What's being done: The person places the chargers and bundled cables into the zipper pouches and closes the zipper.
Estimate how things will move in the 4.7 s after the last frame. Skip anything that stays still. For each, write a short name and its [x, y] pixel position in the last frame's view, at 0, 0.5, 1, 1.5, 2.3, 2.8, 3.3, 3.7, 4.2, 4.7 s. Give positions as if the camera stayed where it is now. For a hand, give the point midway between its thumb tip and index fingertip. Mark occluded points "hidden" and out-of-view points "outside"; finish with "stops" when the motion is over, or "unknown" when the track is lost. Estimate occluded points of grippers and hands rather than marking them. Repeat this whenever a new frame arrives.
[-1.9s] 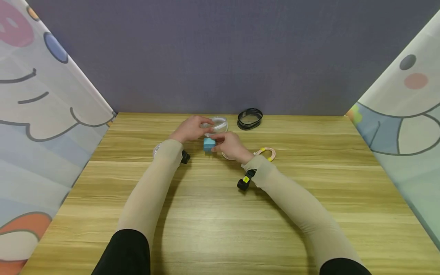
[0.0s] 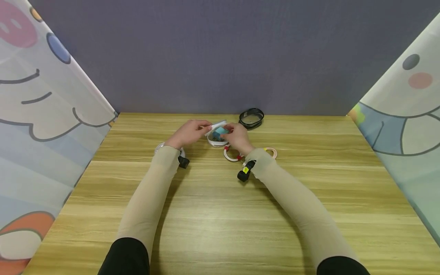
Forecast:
teal charger: [220, 133] [216, 136] [216, 136] [216, 136] [216, 136] [218, 135] [219, 134] [219, 138] [218, 145] [217, 159]
clear round zipper pouch with white trim: [217, 134] [214, 136] [214, 137] [213, 137] [214, 137] [216, 137] [217, 137] [218, 140] [217, 148] [215, 160]
coiled white cable with red ties: [232, 153] [232, 153] [235, 153] [229, 142] [217, 138] [217, 139] [218, 138] [219, 141] [218, 147] [217, 160]
left hand: [212, 126] [207, 127] [207, 128] [207, 128] [210, 129] [213, 133] [212, 140] [213, 148] [213, 152] [209, 167]
right hand: [221, 131] [232, 139] [233, 145] [232, 136] [225, 132] [225, 129] [231, 128] [230, 133] [232, 139] [229, 145]

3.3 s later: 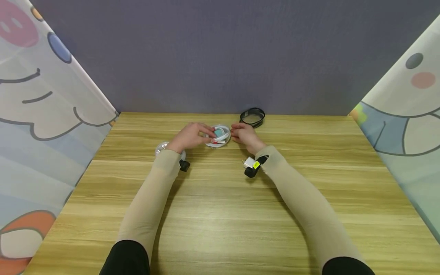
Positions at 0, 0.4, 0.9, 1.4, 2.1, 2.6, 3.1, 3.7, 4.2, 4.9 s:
teal charger: [219, 134] [219, 138] [218, 145] [217, 159] [213, 167] stops
clear round zipper pouch with white trim: [218, 137] [219, 140] [218, 147] [216, 160] [213, 169] stops
coiled white cable with red ties: [219, 137] [219, 140] [218, 146] [217, 159] [213, 168] stops
left hand: [213, 139] [213, 148] [214, 152] [210, 166] [206, 177] [205, 178] [204, 177] [205, 178] [211, 178] [210, 177]
right hand: [232, 128] [231, 132] [233, 139] [230, 145] [220, 158] [220, 162] [221, 160] [221, 161] [222, 159] [229, 169]

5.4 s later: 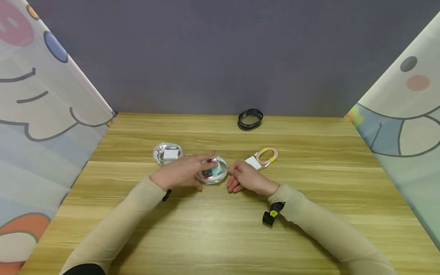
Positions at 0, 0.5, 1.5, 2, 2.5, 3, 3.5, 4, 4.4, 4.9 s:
teal charger: [213, 170] [214, 172] [215, 172] [215, 172] [215, 168] [218, 167] [221, 164] [220, 161] [212, 158] [200, 150]
clear round zipper pouch with white trim: [213, 170] [214, 171] [216, 171] [215, 170] [217, 170] [218, 167] [222, 164] [221, 161] [214, 159] [202, 152]
coiled white cable with red ties: [212, 170] [214, 171] [216, 171] [216, 169] [217, 169] [218, 166] [223, 163] [222, 161] [214, 158] [203, 150]
left hand: [209, 178] [209, 178] [211, 180] [212, 177] [213, 177] [216, 174] [220, 170] [218, 168] [211, 165] [205, 155]
right hand: [229, 174] [229, 165] [230, 177] [228, 179] [229, 169] [230, 179] [226, 179] [225, 175] [237, 165] [256, 152]

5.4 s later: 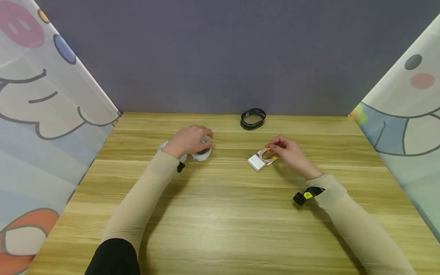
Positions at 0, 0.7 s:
clear round zipper pouch with white trim: [201, 150] [192, 141]
left hand: [213, 142] [248, 116]

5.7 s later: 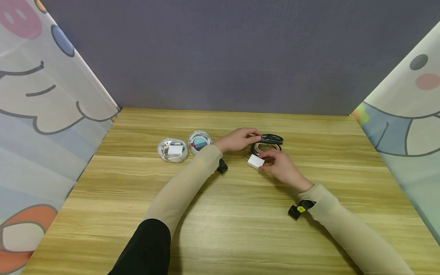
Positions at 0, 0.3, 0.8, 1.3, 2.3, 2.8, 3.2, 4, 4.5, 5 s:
clear oval zipper pouch with black trim: [267, 145] [266, 145] [266, 146] [267, 144] [266, 146] [261, 149] [252, 152] [244, 163] stops
coiled pink cable with yellow ties: [266, 148] [266, 148] [266, 148] [266, 148] [266, 146] [261, 147] [253, 151] [245, 162] stops
white charger: [256, 162] [257, 162] [271, 148] [271, 147] [270, 147] [264, 150] [255, 154] [246, 164] stops
left hand: [263, 138] [262, 137] [262, 136] [262, 137] [262, 142] [259, 145] [255, 151] [245, 164] stops
right hand: [260, 165] [263, 163] [277, 149] [279, 146] [284, 141] [276, 148] [270, 155] [257, 158] stops

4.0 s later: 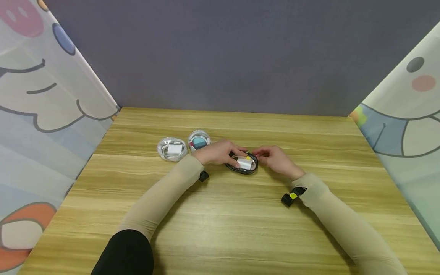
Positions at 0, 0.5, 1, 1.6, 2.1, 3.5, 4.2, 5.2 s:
left hand: [244, 163] [245, 163] [245, 163] [246, 163] [246, 163] [246, 169] [246, 168] [250, 156]
right hand: [256, 157] [257, 157] [256, 157] [260, 158] [263, 162] [266, 159] [270, 167] [266, 156]

